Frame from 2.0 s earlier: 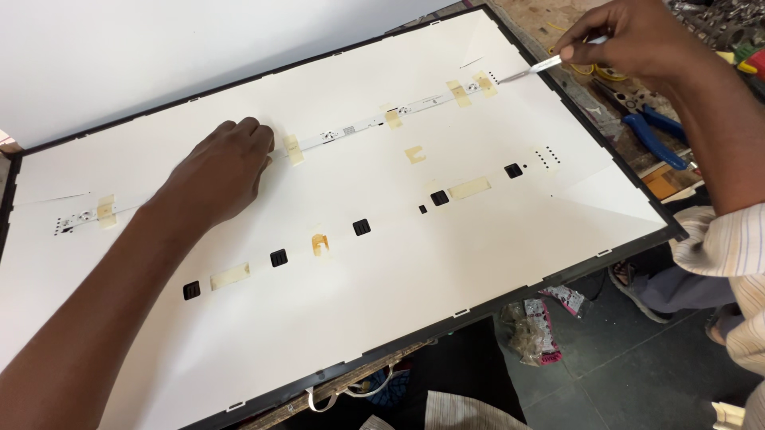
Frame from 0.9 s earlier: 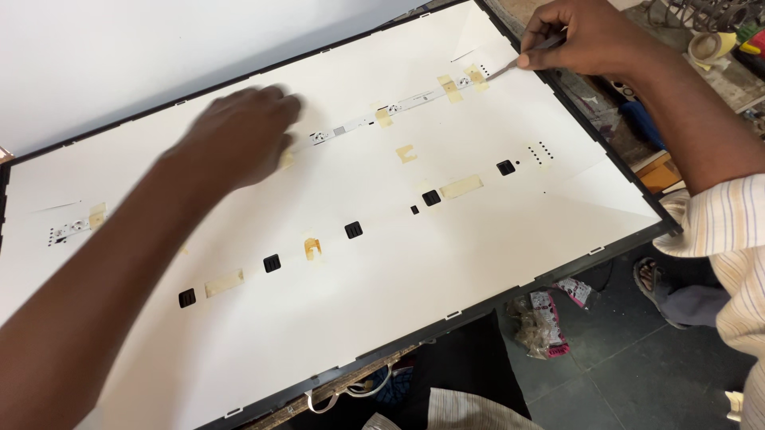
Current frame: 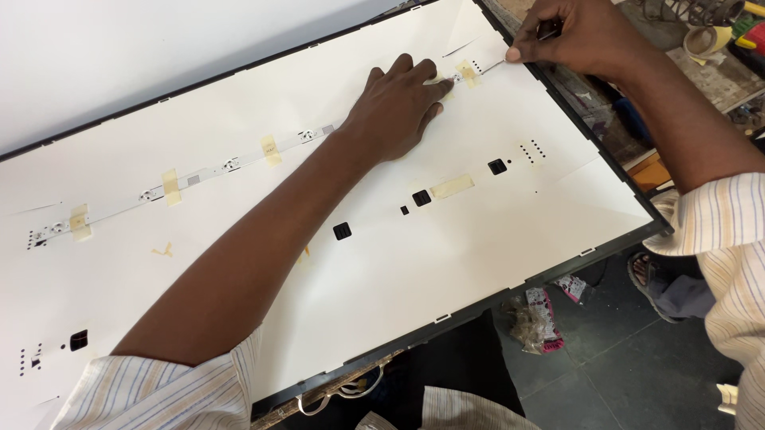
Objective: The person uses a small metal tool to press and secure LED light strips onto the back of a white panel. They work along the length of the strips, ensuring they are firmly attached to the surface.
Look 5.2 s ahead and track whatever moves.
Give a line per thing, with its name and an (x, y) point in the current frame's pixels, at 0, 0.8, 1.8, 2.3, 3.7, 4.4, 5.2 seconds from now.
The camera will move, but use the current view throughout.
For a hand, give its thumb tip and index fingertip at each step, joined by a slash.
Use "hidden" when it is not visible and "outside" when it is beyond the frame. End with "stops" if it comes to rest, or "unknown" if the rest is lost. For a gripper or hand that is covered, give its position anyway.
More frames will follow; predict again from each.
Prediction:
small metal tweezers: (512, 56) (509, 57) (517, 48) (504, 54) (490, 58) (477, 74) (523, 56)
piece of masking tape: (467, 74) (467, 74) (467, 74) (467, 74) (467, 74) (464, 76) (503, 67)
left hand: (437, 109)/(446, 86) (436, 109)/(446, 87) (452, 92)/(447, 84) (449, 92)/(444, 84) (446, 96)/(452, 70) (448, 95)/(450, 73) (451, 95)/(445, 83)
right hand: (509, 59)/(518, 49) (508, 54)/(522, 47) (516, 50)/(528, 42) (507, 55)/(517, 48) (502, 57)/(508, 50) (474, 76)/(470, 59) (509, 73)/(514, 66)

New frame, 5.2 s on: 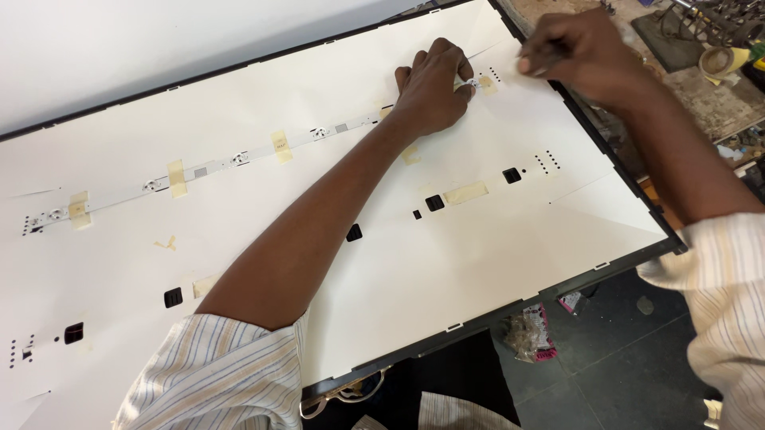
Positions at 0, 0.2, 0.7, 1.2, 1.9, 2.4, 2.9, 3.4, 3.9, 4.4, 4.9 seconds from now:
small metal tweezers: (544, 57) (692, 90) (560, 62) (537, 62) (533, 70) (521, 77) (512, 76) (507, 83) (526, 59) (517, 55) (501, 57)
piece of masking tape: (525, 66) (607, 126) (603, 223) stops
left hand: (468, 92)/(463, 80) (470, 90)/(461, 81) (467, 86)/(461, 80) (468, 82)/(460, 75) (469, 83)/(461, 77) (466, 66)/(458, 73) (466, 65)/(459, 73) (465, 68)/(457, 72) (460, 71)/(458, 71) (437, 103)/(429, 97) (433, 98)/(428, 92)
right hand: (528, 74)/(533, 67) (619, 115)/(620, 112) (575, 68)/(568, 60) (545, 61)/(546, 53) (540, 70)/(545, 61) (531, 84)/(535, 70) (513, 86)/(517, 76) (505, 91)/(502, 80) (537, 65)/(536, 59) (522, 54)/(519, 47) (505, 61)/(510, 48)

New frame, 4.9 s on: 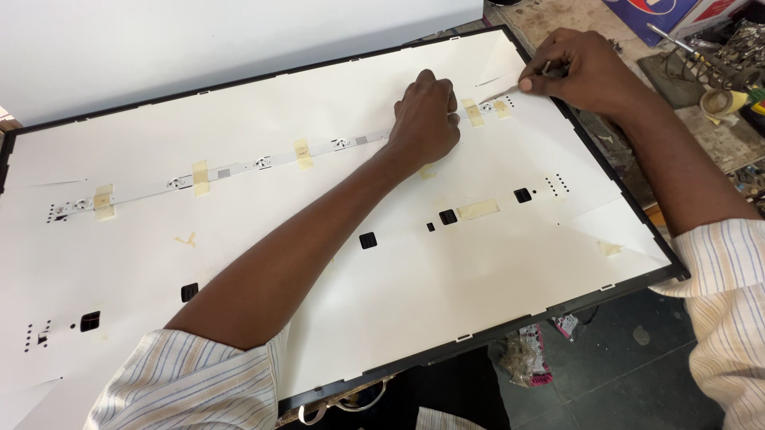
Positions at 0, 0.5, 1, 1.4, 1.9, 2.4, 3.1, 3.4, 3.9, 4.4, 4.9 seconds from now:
small metal tweezers: (519, 87) (512, 91) (517, 92) (512, 91) (512, 89) (512, 90) (507, 91) (507, 80) (511, 89) (499, 94) (490, 94)
left hand: (451, 122)/(447, 115) (453, 121)/(448, 116) (437, 125)/(441, 108) (449, 123)/(440, 113) (448, 127)/(449, 109) (447, 125)/(441, 114) (442, 125)/(459, 100) (439, 123)/(459, 99) (439, 127)/(437, 108) (431, 127)/(440, 116) (442, 129)/(457, 109)
right hand: (522, 91)/(527, 80) (515, 98)/(521, 84) (519, 99)/(524, 88) (516, 93)/(522, 86) (508, 100)/(512, 89) (510, 101)/(511, 90) (511, 96)/(512, 85) (508, 87)/(509, 79) (525, 82)/(514, 79) (514, 76)/(504, 77) (503, 80)/(497, 84)

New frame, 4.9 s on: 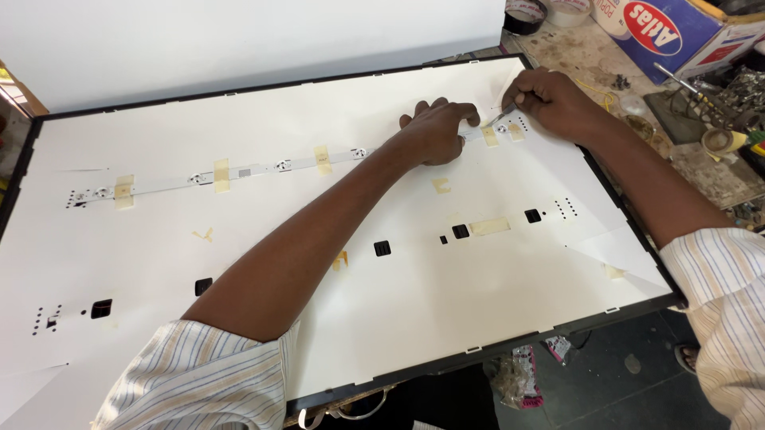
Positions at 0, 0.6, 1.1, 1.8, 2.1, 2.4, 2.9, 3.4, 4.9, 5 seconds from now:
small metal tweezers: (504, 113) (518, 96) (522, 94) (480, 146) (493, 152) (481, 151) (459, 150) (482, 148) (517, 100) (514, 97)
left hand: (457, 145)/(472, 126) (440, 109)/(437, 112) (374, 147)/(378, 135) (387, 144)/(387, 127) (403, 158)/(381, 137) (286, 217)/(265, 196) (365, 174)/(346, 157) (435, 141)/(422, 130) (428, 135)/(415, 125) (424, 135)/(411, 124)
right hand: (518, 101)/(512, 104) (527, 85)/(521, 84) (524, 111)/(521, 106) (483, 156)/(482, 145) (481, 165)/(485, 154) unknown

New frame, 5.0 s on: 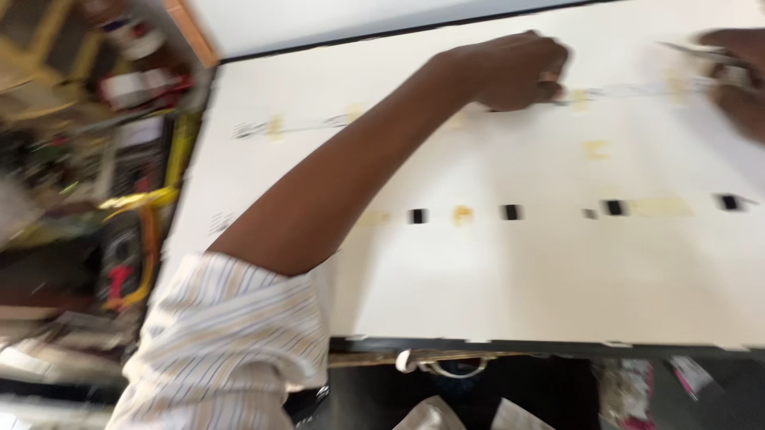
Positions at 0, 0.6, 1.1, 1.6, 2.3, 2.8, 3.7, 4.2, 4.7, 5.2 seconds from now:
small metal tweezers: (710, 55) hidden hidden (562, 156) (350, 96) (350, 87) (418, 231) (376, 123) stops
piece of masking tape: (354, 113) (354, 113) (354, 113) (354, 113) (354, 113) (338, 113) (371, 278) stops
left hand: (560, 96)/(545, 81) (342, 124)/(336, 101) (340, 109)/(343, 95) (352, 113)/(350, 100) (340, 109)/(339, 108) (347, 113)/(344, 108) (350, 120)/(344, 107) (348, 115)/(343, 114) stops

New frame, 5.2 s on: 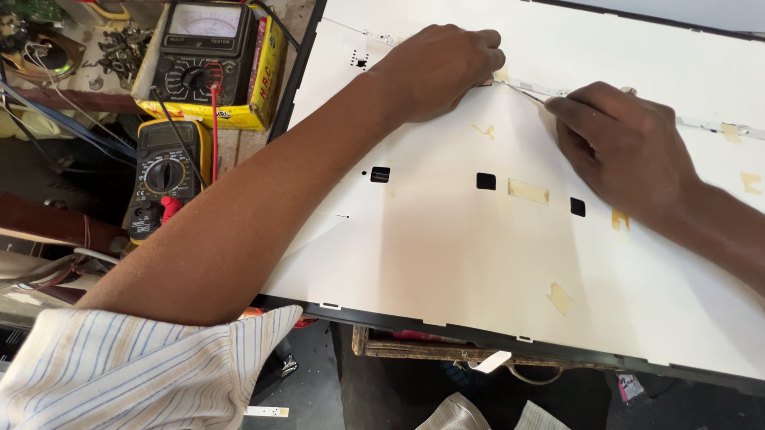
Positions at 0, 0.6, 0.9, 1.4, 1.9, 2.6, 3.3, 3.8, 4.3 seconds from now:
small metal tweezers: (535, 98) (522, 101) (518, 105) (517, 101) stops
right hand: (561, 129)/(553, 108) (557, 150)/(545, 110) (561, 153)/(542, 113) (560, 157)/(551, 129) (556, 151)/(551, 126) (562, 162)/(557, 139) (545, 151)/(553, 143) (550, 154)/(553, 138) (553, 154)/(556, 140)

